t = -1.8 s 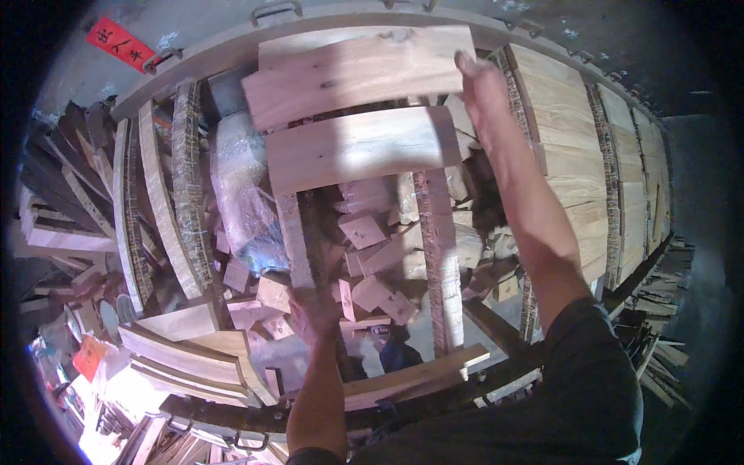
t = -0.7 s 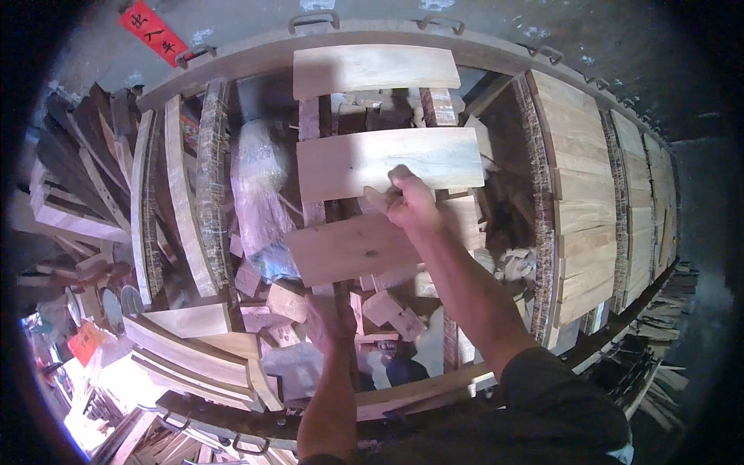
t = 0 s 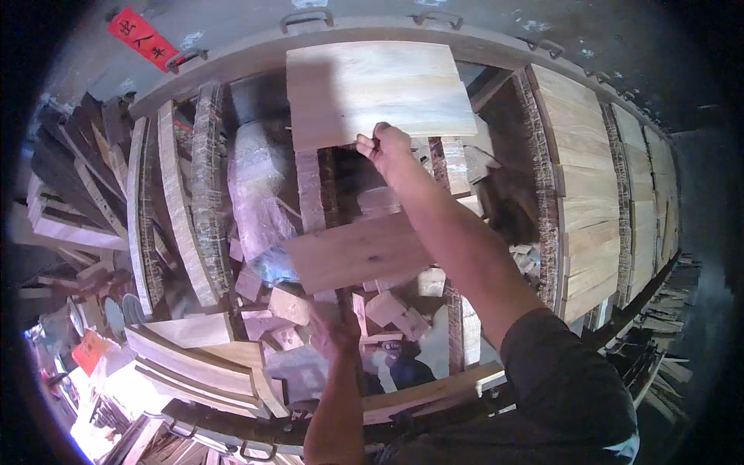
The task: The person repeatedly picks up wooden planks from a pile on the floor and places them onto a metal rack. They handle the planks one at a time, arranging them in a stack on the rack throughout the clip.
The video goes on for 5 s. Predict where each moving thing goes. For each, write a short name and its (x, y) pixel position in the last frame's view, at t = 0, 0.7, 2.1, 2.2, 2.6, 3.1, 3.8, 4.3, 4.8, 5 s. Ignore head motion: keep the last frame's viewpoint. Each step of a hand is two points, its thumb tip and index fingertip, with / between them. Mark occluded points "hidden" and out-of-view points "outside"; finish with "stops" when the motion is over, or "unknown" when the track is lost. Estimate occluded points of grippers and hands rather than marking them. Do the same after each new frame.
wide yellowish plank: hidden hidden hidden hidden (263, 460) (263, 460) (264, 460) outside outside outside
left hand: (351, 308)/(309, 302) (353, 313)/(310, 303) (350, 308)/(322, 298) (354, 302)/(316, 291) (329, 329)/(298, 301) (295, 456)/(285, 453) (278, 452)/(259, 446) outside/(252, 464) outside outside
right hand: (377, 129)/(372, 129) (378, 126)/(373, 126) (375, 222)/(365, 182) (386, 279)/(379, 245) (379, 440)/(361, 421) (304, 459)/(278, 451) (265, 425)/(256, 417) (266, 425)/(257, 416) (268, 464)/(259, 453) outside/(294, 461)

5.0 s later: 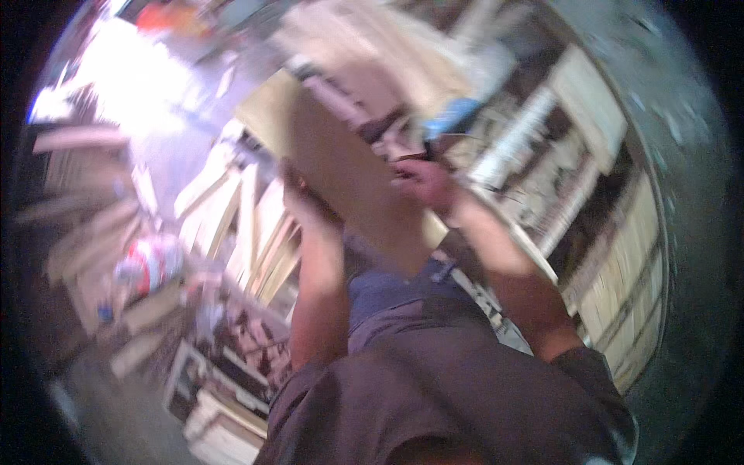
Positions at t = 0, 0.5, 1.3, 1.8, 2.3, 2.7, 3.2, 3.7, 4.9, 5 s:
wide yellowish plank: (343, 169) (571, 157) (577, 137) (551, 123) (569, 133) stops
pale plank with curved grain: hidden hidden hidden hidden (218, 217) (218, 217) (218, 217) (219, 219) (321, 240) (336, 237)
left hand: (283, 166)/(318, 131) (473, 243)/(476, 214) (473, 256)/(470, 239) (470, 261)/(473, 235) (492, 253)/(494, 235) (453, 242)/(456, 228) (222, 231)/(234, 232) (223, 221)/(232, 225) (295, 246)/(314, 218) (302, 240)/(325, 211)
right hand: (392, 178)/(387, 173) (573, 168)/(576, 171) (548, 139)/(542, 139) (532, 132)/(534, 133) (525, 126)/(521, 125) (373, 145)/(372, 125) (391, 141)/(397, 134) (400, 139)/(402, 133) (388, 233)/(392, 223) (400, 230)/(405, 223)

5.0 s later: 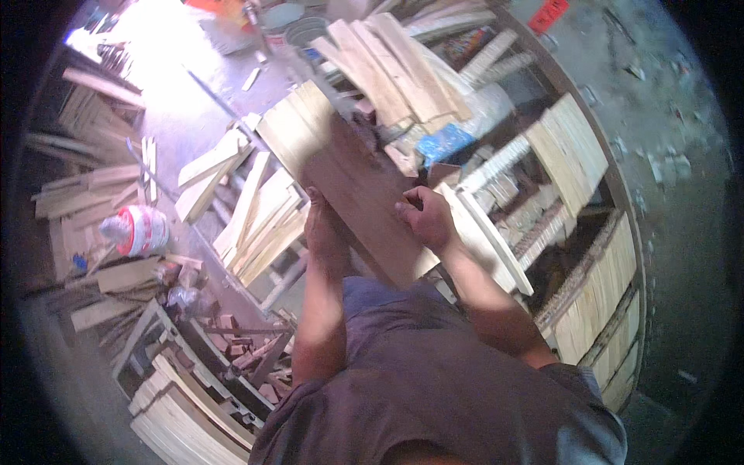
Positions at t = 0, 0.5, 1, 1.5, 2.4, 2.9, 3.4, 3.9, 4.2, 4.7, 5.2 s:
pale plank with curved grain: (349, 186) (631, 230) (624, 237) (553, 196) (583, 187) stops
tan plank with oval grain: hidden (379, 205) (375, 204) (369, 221) (448, 163) (460, 168) (498, 185) (524, 200) stops
left hand: (316, 188)/(338, 175) (330, 187)/(355, 183) (337, 188)/(352, 180) (330, 204)/(337, 198) (417, 158)/(418, 153) (439, 138)/(467, 134) (483, 177)/(488, 177) (466, 226)/(454, 220) (461, 230)/(448, 228) (443, 246)/(430, 240) (409, 258)/(396, 250)
right hand: (400, 204)/(404, 201) (577, 213)/(570, 203) (580, 233)/(567, 225) (549, 201)/(548, 208) (512, 189)/(501, 179) (487, 225)/(467, 213) (506, 204)/(502, 205) (519, 217)/(532, 198) (510, 209)/(518, 186) (511, 203)/(521, 184) (484, 233)/(491, 214)

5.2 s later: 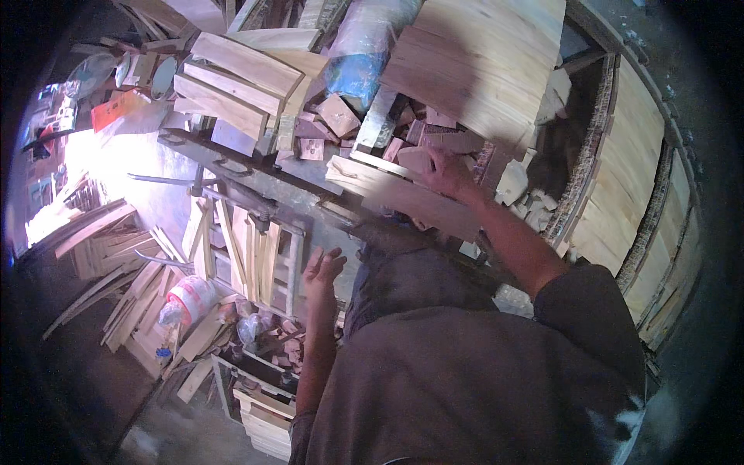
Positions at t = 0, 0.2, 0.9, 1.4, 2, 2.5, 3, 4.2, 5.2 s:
long brownish plank: (402, 196) (398, 195) (361, 203) (361, 167) (216, 158) hidden hidden hidden hidden
pale knotty plank: (193, 227) (193, 227) (193, 227) (193, 227) (193, 227) (193, 227) (195, 226) (222, 250) (222, 250)
wide smooth pinkish plank: hidden hidden hidden (205, 245) (205, 245) (205, 245) (205, 245) (202, 238) (170, 269)
left hand: (327, 257)/(323, 246) (323, 269)/(319, 258) (301, 308)/(300, 300) (310, 319)/(309, 312) (290, 290)/(291, 287) (228, 252)/(230, 251) (212, 226)/(200, 214) (213, 243)/(196, 228) (168, 279)/(169, 244)
right hand: (423, 172)/(425, 144) (429, 197)/(435, 178) (423, 214)/(426, 181) (433, 177)/(440, 155) (271, 110)/(276, 88) (237, 156)/(233, 136) (238, 166)/(226, 153) (235, 165)/(224, 155) (217, 175)/(209, 166)

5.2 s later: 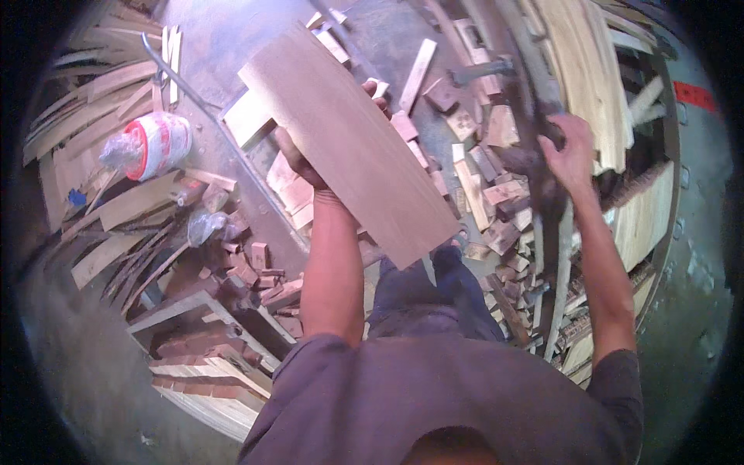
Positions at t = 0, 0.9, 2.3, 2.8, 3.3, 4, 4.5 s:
wide smooth pinkish plank: (349, 142) (599, 276) (596, 248) (600, 256) stops
narrow pale wood strip: (348, 141) (348, 141) (348, 141) (348, 141) (348, 141) (333, 131) (327, 140)
left hand: (272, 139)/(340, 80) (514, 319)/(509, 291) (422, 343)/(407, 328) (392, 271)/(376, 256) (336, 198)/(318, 182) (304, 160)/(317, 168) (316, 181)/(319, 189)
right hand: (547, 136)/(553, 119) (606, 285)/(603, 284) (589, 246)/(603, 235) (574, 228)/(587, 209) (569, 169)/(595, 165) (573, 178)/(599, 174) (568, 173)/(593, 166)

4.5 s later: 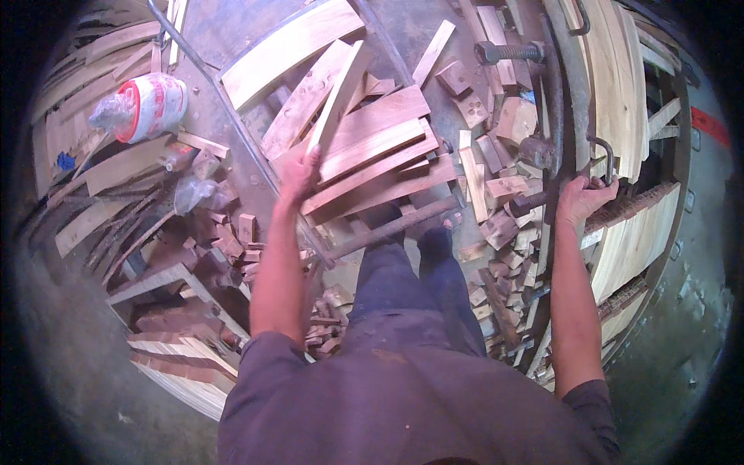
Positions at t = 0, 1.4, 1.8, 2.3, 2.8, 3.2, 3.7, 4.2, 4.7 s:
narrow pale wood strip: (332, 107) (322, 72) (322, 72) hidden hidden hidden hidden hidden hidden
narrow reddish wood strip: (366, 151) (366, 199) (444, 212) (615, 285) (579, 278) (583, 279) (576, 272) (575, 270) (587, 293)
left hand: (315, 150)/(317, 160) (349, 196)/(377, 193) (416, 185)/(453, 183) (612, 278)/(616, 254) (591, 227)/(586, 218) (599, 230)/(599, 222) (576, 237)/(577, 221) (574, 234)/(572, 212) (594, 235)/(589, 231)
right hand: (586, 179)/(612, 176) (586, 181)/(616, 180) (576, 195)/(608, 187) (571, 328)/(579, 316) (561, 315)/(568, 315) (556, 311)/(560, 306) (553, 305)/(548, 303) (555, 306)/(551, 304) (569, 329)/(572, 327)

